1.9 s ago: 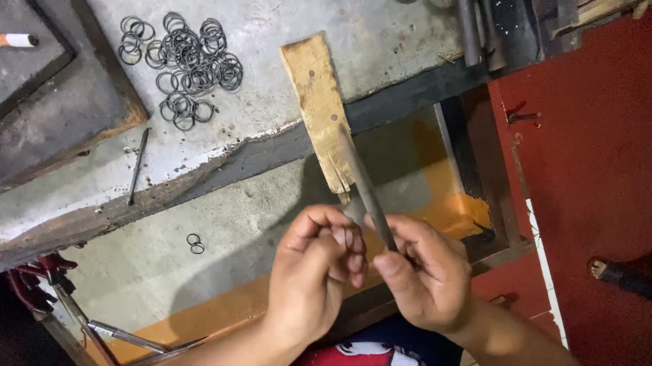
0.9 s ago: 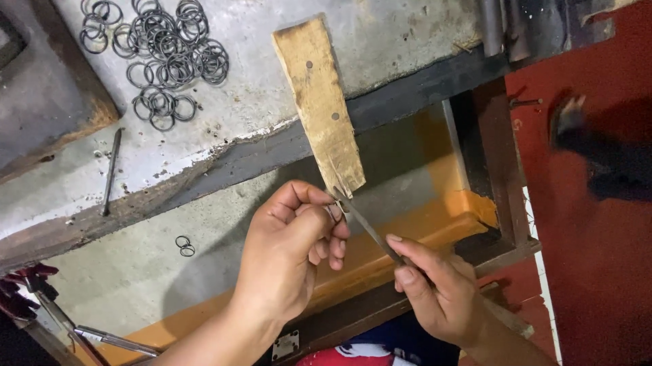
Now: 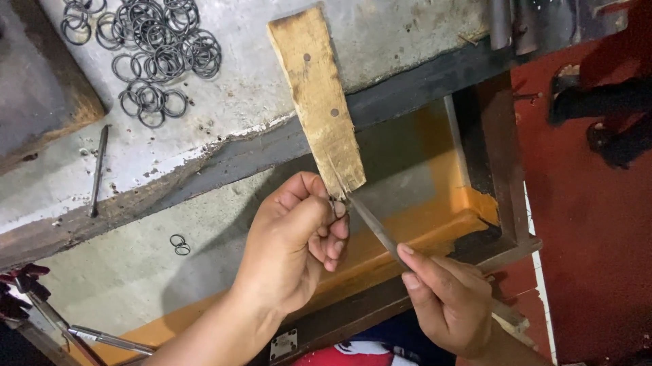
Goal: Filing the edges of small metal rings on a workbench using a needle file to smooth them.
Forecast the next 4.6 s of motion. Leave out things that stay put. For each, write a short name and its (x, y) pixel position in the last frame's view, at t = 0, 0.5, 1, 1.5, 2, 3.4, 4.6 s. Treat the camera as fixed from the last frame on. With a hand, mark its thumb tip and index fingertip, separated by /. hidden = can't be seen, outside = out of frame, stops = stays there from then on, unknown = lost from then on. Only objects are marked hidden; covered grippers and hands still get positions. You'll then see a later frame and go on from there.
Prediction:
metal needle file: (381, 234) (360, 198) (358, 209) (356, 207) (354, 205) (368, 169) (386, 215)
small linked metal rings: (338, 205) (337, 204) (336, 204) (336, 205) (336, 205) (335, 208) (358, 263)
left hand: (329, 208)/(323, 201) (330, 214)/(322, 202) (330, 212)/(333, 205) (331, 209)/(332, 203) (332, 208)/(331, 202) (326, 220)/(321, 208) (345, 265)/(343, 255)
right hand: (410, 276)/(407, 247) (398, 238)/(388, 210) (397, 247)/(385, 224) (399, 238)/(385, 220) (393, 237)/(381, 217) (405, 230)/(400, 196) (394, 284)/(375, 243)

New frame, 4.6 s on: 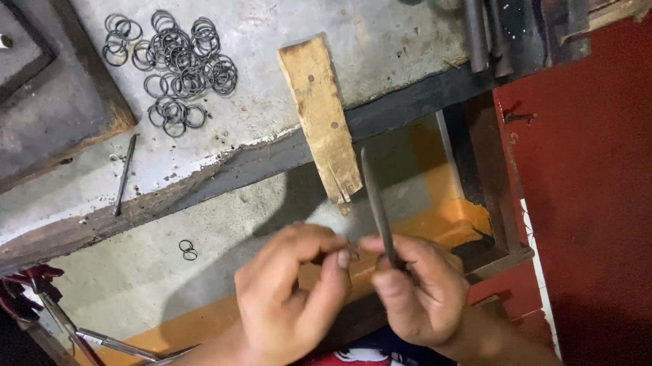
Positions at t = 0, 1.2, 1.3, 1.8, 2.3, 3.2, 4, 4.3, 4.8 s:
metal needle file: (380, 216) (368, 219) (383, 211) (335, 180) (369, 220) (360, 206) (333, 189) (367, 222) (352, 205)
small linked metal rings: (352, 253) (340, 204) (340, 204) (341, 207) stops
left hand: (342, 254)/(339, 246) (322, 206)/(323, 210) (322, 207)/(324, 208) (324, 208)/(327, 209) (325, 210)/(327, 211) stops
right hand: (386, 277)/(371, 242) (390, 250)/(390, 241) (399, 248)/(401, 235) (362, 227)/(369, 212) (390, 252)/(388, 242) (386, 244)/(386, 231) (366, 230)/(366, 221) (387, 253)/(389, 241) (377, 242)/(379, 228)

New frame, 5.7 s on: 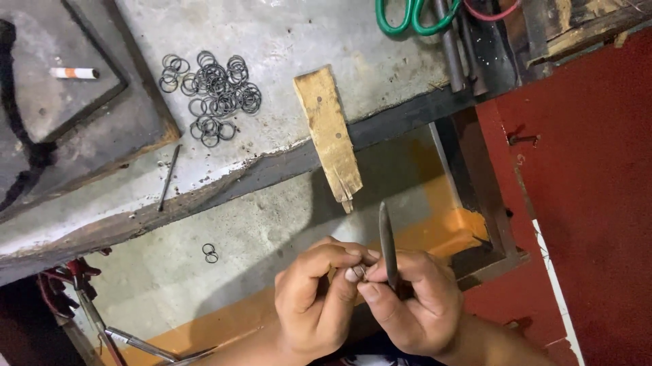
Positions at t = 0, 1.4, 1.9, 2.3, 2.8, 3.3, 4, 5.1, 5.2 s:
metal needle file: (388, 250) (374, 198) (393, 201) (398, 202) (388, 213) (359, 184) (366, 227) (375, 245) (376, 245)
small linked metal rings: (361, 271) (362, 271) (358, 264) (360, 266) (361, 271) (349, 236) (333, 203) stops
left hand: (352, 272)/(353, 258) (372, 282)/(358, 276) (359, 270)/(357, 274) (359, 272)/(359, 276) (360, 273)/(361, 275) (345, 246)/(341, 233) (335, 212)/(324, 200) (334, 214)/(310, 190) (335, 214)/(313, 189)
right hand: (369, 288)/(374, 274) (379, 259)/(370, 266) (378, 274)/(381, 266) (375, 278)/(383, 263) (374, 283)/(380, 275) (358, 236)/(359, 241) (387, 272)/(378, 235) (405, 279)/(388, 249) (406, 282)/(390, 250)

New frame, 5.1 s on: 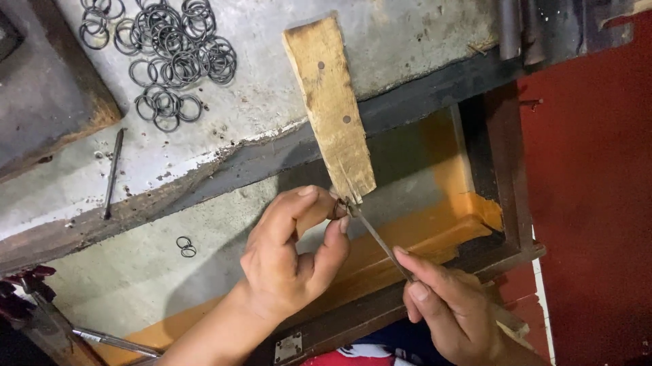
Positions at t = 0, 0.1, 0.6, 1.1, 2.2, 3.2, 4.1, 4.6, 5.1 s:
metal needle file: (383, 245) (384, 246) (379, 239) (363, 214) (377, 239) (388, 182) (380, 220) (368, 180) (409, 212)
small linked metal rings: (342, 208) (341, 208) (344, 207) (342, 206) (338, 205) (339, 207) (337, 208) (338, 208) (374, 281)
left hand: (340, 222)/(310, 195) (341, 222)/(314, 194) (343, 221)/(319, 193) (340, 219)/(317, 184) (337, 218)/(304, 186) (339, 217)/(306, 188) (337, 217)/(308, 188) (336, 220)/(308, 192) (369, 297)/(361, 266)
right hand: (418, 288)/(398, 250) (419, 290)/(400, 252) (411, 283)/(394, 249) (402, 264)/(387, 227) (409, 285)/(394, 248) (419, 250)/(408, 205) (408, 272)/(396, 232) (397, 239)/(382, 195) (397, 290)/(392, 276)

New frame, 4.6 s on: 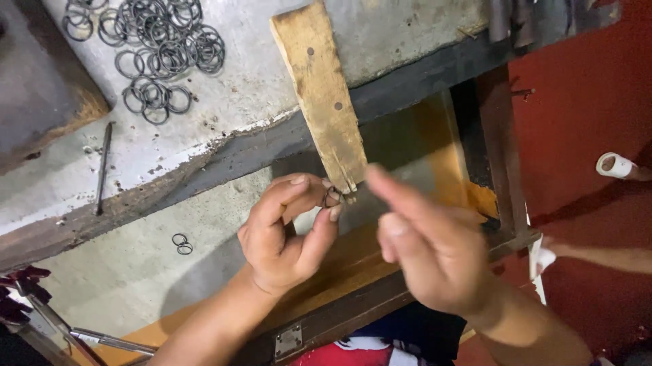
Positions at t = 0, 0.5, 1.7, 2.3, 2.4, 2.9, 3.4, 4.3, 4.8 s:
metal needle file: (362, 168) (404, 199) (421, 212) (412, 202) (407, 201) (429, 203) (376, 200) (337, 183) (338, 183)
small linked metal rings: (332, 197) (370, 268) (384, 275) (385, 278) (384, 279) (386, 267) (344, 205) stops
left hand: (331, 210)/(302, 181) (365, 283)/(356, 253) (371, 280)/(380, 275) (372, 280)/(380, 263) (374, 282)/(384, 268) (372, 283)/(374, 261) (337, 216)/(337, 208) (334, 200)/(332, 197) (334, 200)/(333, 197)
right hand: (392, 226)/(376, 182) (393, 276)/(388, 263) (403, 272)/(404, 254) (406, 274)/(399, 264) (405, 276)/(400, 269) (407, 273)/(404, 263) (405, 255)/(397, 208) (374, 228)/(365, 198) (379, 226)/(367, 196)

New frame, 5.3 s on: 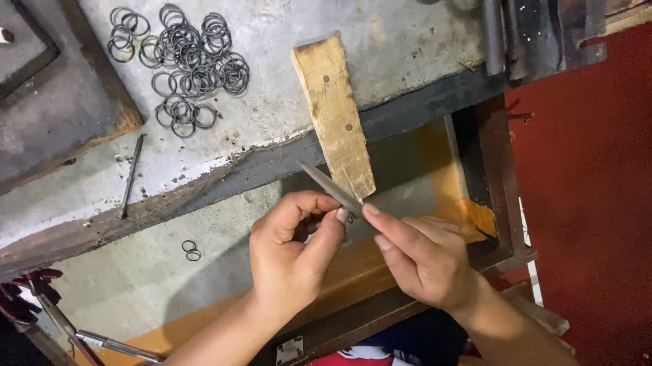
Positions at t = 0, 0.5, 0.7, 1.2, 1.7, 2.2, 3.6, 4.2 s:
metal needle file: (344, 198) (409, 242) (417, 264) outside outside (419, 362) outside outside
small linked metal rings: (349, 216) (373, 262) (385, 316) outside outside outside outside outside
left hand: (338, 213)/(337, 210) (365, 267)/(360, 260) (378, 348)/(372, 332) outside outside outside outside outside
right hand: (381, 235)/(371, 209) (395, 298)/(402, 257) (404, 312)/(400, 287) outside outside outside outside outside

